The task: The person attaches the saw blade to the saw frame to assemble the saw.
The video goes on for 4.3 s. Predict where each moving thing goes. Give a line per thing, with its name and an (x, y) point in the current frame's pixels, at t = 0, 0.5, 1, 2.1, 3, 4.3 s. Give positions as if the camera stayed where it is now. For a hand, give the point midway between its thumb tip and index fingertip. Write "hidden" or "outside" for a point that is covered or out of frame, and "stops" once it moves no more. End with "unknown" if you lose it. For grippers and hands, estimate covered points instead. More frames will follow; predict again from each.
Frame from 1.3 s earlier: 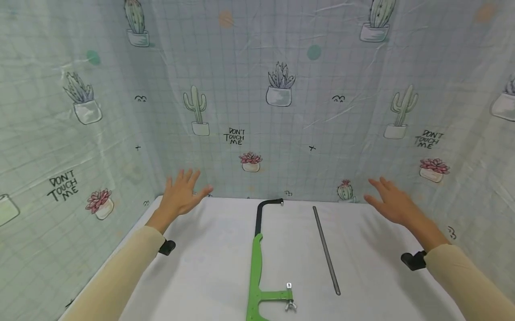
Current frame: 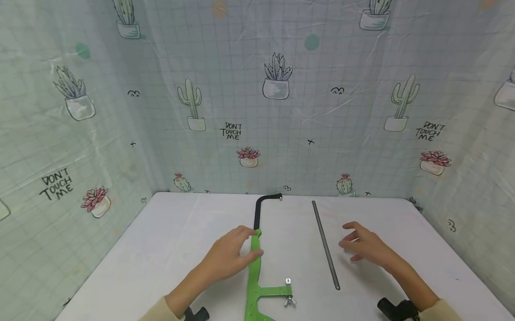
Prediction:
gray metal saw blade: (325, 243) (325, 243) (325, 242) (324, 242) (320, 237) (305, 232)
left hand: (258, 244) (279, 277) (271, 296) stops
right hand: (340, 235) (330, 241) (326, 249) (324, 244) (319, 239) (306, 236)

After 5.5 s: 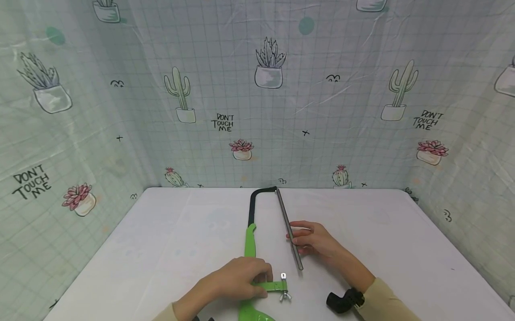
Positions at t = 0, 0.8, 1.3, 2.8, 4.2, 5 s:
gray metal saw blade: (288, 227) (288, 228) (286, 231) (279, 233) stops
right hand: (290, 233) (289, 234) (288, 235) (280, 243) (282, 245) (285, 248)

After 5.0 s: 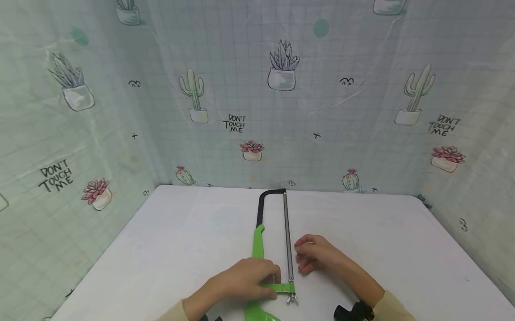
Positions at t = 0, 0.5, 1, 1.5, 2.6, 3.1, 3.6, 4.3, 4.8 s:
right hand: (294, 250) (300, 274) (300, 293) (298, 304) (296, 304) stops

